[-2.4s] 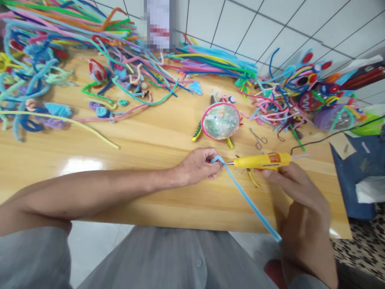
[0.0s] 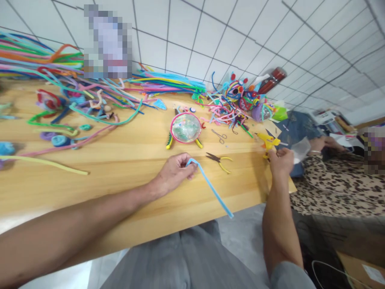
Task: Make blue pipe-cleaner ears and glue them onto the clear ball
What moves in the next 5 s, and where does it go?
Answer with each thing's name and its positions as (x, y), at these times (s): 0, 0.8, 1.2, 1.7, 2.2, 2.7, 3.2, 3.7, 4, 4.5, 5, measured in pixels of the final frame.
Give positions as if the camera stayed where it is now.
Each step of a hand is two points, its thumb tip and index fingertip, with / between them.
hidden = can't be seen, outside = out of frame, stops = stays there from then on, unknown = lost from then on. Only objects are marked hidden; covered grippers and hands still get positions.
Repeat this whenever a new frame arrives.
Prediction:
light blue pipe cleaner: (208, 181) (196, 171) (190, 167) (190, 163) (187, 160) (187, 167) (200, 166) (202, 161) (201, 158) (200, 161) (197, 151)
left hand: (198, 168)/(193, 169) (200, 170)/(198, 172) (197, 171)/(200, 173) (201, 169)/(197, 177) (200, 161)/(201, 172) (202, 165)/(204, 171) (204, 168)/(203, 171) (208, 167)/(200, 166) (201, 160)/(198, 167) (200, 164)/(196, 167) (198, 150)/(192, 156)
right hand: (269, 147)/(275, 145) (197, 170)/(202, 166) (197, 170)/(203, 167) (198, 168)/(203, 166) (203, 162)/(204, 160) (206, 162)/(207, 162) (213, 159)/(217, 161) (201, 158)/(204, 157) (197, 155)/(202, 154) (198, 157)/(203, 160) (195, 155)/(196, 152)

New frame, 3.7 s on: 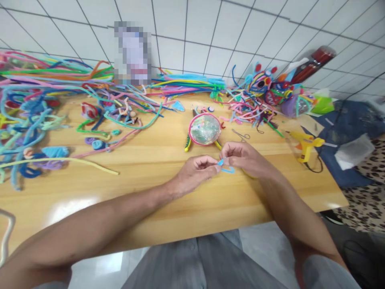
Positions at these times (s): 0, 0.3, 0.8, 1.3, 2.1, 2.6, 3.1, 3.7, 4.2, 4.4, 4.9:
light blue pipe cleaner: (223, 165) (221, 162) (220, 165) (217, 155) (216, 157) (215, 158) (217, 159) (218, 160) (218, 164) stops
left hand: (230, 173)/(220, 171) (222, 165)/(217, 171) (220, 168)/(215, 172) (218, 154)/(211, 160) (217, 153)/(208, 158) (217, 153)/(209, 160) (220, 157)/(212, 163) (220, 157)/(212, 164) (221, 159)/(211, 164) (223, 162)/(214, 165) (224, 161)/(214, 169)
right hand: (221, 162)/(224, 161) (217, 159)/(222, 158) (218, 161)/(223, 164) (215, 159)/(215, 155) (212, 163)/(215, 159) (212, 159)/(213, 158) (217, 158)/(217, 161) (215, 160)/(218, 161) (224, 152)/(223, 150) (223, 155)/(223, 153) (225, 156)/(219, 152)

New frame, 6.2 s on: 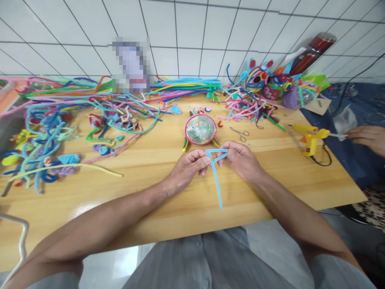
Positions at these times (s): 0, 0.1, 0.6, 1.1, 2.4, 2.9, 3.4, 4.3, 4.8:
light blue pipe cleaner: (214, 162) (214, 162) (212, 158) (212, 160) (212, 158) (212, 158) (214, 145) (232, 138) (223, 138)
left hand: (215, 157)/(206, 165) (214, 157)/(206, 164) (212, 154)/(204, 163) (213, 155)/(205, 164) (212, 157)/(205, 164) (216, 159)/(207, 165) (211, 146)/(205, 155) (233, 154)/(214, 159) (221, 153)/(206, 159)
right hand: (225, 151)/(219, 155) (225, 156)/(218, 158) (215, 164)/(213, 159) (218, 153)/(215, 159) (220, 151)/(215, 155) (217, 150)/(217, 158) (214, 156)/(215, 156) (227, 146)/(228, 146) (215, 135)/(221, 128)

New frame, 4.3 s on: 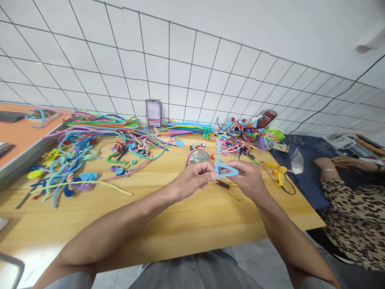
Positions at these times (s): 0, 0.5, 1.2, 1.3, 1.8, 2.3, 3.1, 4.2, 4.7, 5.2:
light blue pipe cleaner: (221, 167) (216, 167) (209, 158) (207, 157) (204, 154) (205, 154) (203, 157) (203, 158) (205, 159) (201, 154)
left hand: (221, 175)/(211, 179) (215, 176)/(205, 180) (210, 168)/(200, 170) (209, 166)/(199, 169) (207, 159)/(197, 166) (205, 155)/(199, 164) (208, 164)/(200, 168) (205, 157)/(199, 163) (207, 161)/(201, 162) (200, 155)/(197, 156)
right hand: (218, 172)/(219, 172) (211, 165)/(214, 160) (205, 151)/(208, 150) (204, 150)/(207, 148) (202, 155)/(203, 154) (203, 153)/(205, 152) (201, 156)/(202, 154) (201, 153)/(200, 152) (203, 152)/(204, 154) (203, 152)/(201, 152)

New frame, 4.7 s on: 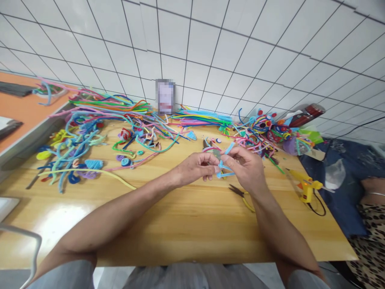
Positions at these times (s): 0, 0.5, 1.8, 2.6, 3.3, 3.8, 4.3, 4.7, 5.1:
light blue pipe cleaner: (223, 166) (219, 159) (215, 153) (217, 153) (216, 154) (216, 153) (220, 152) (221, 159) (220, 157)
left hand: (226, 172)/(217, 168) (217, 160)/(212, 159) (214, 149)/(209, 151) (218, 149)/(211, 151) (217, 148)/(207, 156) (218, 149)/(207, 158) (211, 151)/(216, 144) (215, 157)/(219, 159) (224, 159)/(220, 160)
right hand: (221, 156)/(223, 159) (223, 157)/(219, 157) (213, 163)/(211, 158) (214, 158)/(214, 161) (220, 154)/(219, 162) (216, 158)/(217, 164) (217, 159)/(219, 163) (225, 152)/(222, 162) (222, 160)/(222, 156)

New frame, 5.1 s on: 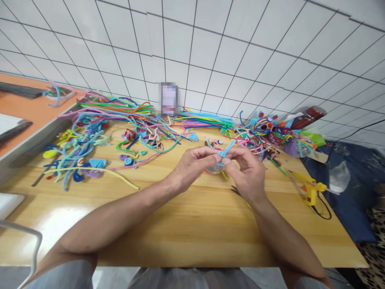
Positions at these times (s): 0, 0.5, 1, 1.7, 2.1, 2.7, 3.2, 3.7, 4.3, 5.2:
light blue pipe cleaner: (222, 156) (223, 161) (222, 162) (221, 167) (219, 157) (221, 158) (221, 155) stops
left hand: (226, 157)/(222, 159) (225, 160)/(223, 162) (227, 161)/(222, 162) (225, 165)/(215, 168) (223, 151)/(214, 155) (227, 154)/(215, 158) (222, 149)/(213, 155) (221, 148)/(213, 157) (226, 155)/(215, 158) (228, 156)/(217, 159)
right hand: (224, 159)/(224, 155) (224, 158)/(224, 155) (223, 159)/(222, 152) (224, 160)/(224, 159) (221, 163)/(220, 164) (222, 164)/(218, 164) (233, 159)/(237, 156) (221, 159)/(222, 165) stops

